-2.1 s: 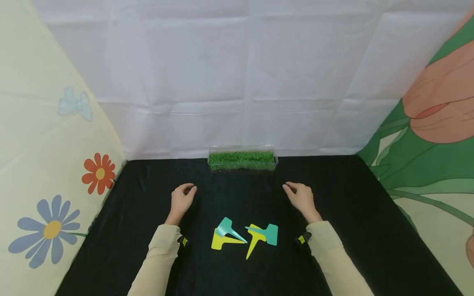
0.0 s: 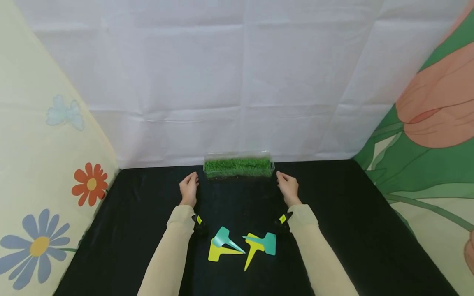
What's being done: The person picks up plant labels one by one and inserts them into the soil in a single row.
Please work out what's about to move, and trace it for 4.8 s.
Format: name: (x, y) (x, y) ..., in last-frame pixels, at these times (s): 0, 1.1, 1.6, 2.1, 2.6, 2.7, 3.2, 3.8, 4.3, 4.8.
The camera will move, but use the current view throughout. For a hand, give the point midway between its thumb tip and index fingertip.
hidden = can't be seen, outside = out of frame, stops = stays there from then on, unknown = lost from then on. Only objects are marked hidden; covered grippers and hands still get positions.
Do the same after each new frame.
left hand: (205, 173) (214, 168) (215, 170) (215, 171) (215, 171) (215, 172) (215, 172) (215, 173) stops
right hand: (289, 172) (282, 165) stops

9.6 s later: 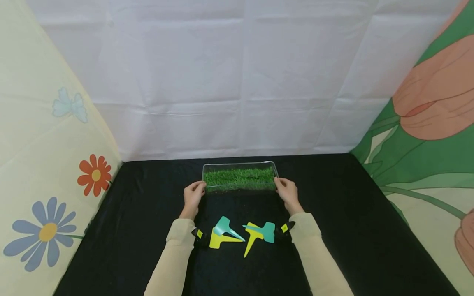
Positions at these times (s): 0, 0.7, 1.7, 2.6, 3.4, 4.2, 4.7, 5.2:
left hand: (214, 183) (214, 184) (214, 188) (214, 190) (213, 192) stops
right hand: (286, 179) (285, 178) (286, 181) (287, 185) stops

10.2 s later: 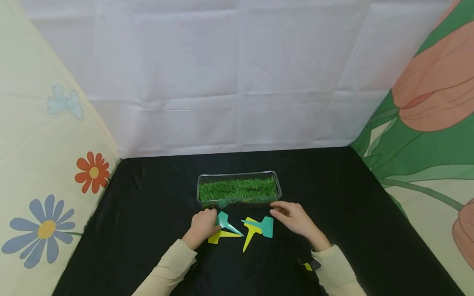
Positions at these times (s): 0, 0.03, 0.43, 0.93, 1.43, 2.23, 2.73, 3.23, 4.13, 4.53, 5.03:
teal T-shaped plant label: (224, 222) (224, 222) (224, 222) (225, 223) (228, 225) (230, 213) (232, 209) (234, 206) (235, 205) stops
left hand: (228, 225) (228, 225) (228, 225) (227, 224) (229, 227) (232, 217) (234, 212) (235, 211) (236, 209) (238, 209) (235, 205)
right hand: (280, 209) (280, 209) (280, 210) (278, 210) (273, 211) (267, 211) (257, 211) stops

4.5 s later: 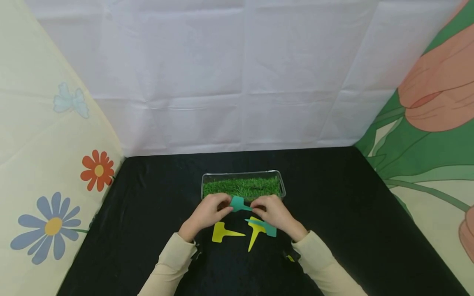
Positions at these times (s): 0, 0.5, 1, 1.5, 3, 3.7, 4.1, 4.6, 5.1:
teal T-shaped plant label: (239, 204) (241, 202) (242, 202) (241, 203) (232, 197) (224, 187) (220, 184) (214, 179) (211, 177)
left hand: (242, 209) (239, 204) (240, 205) (242, 206) (232, 198) (225, 188) (221, 184) (215, 178) (213, 176)
right hand: (260, 210) (262, 209) (262, 209) (261, 209) (269, 214) (271, 218) stops

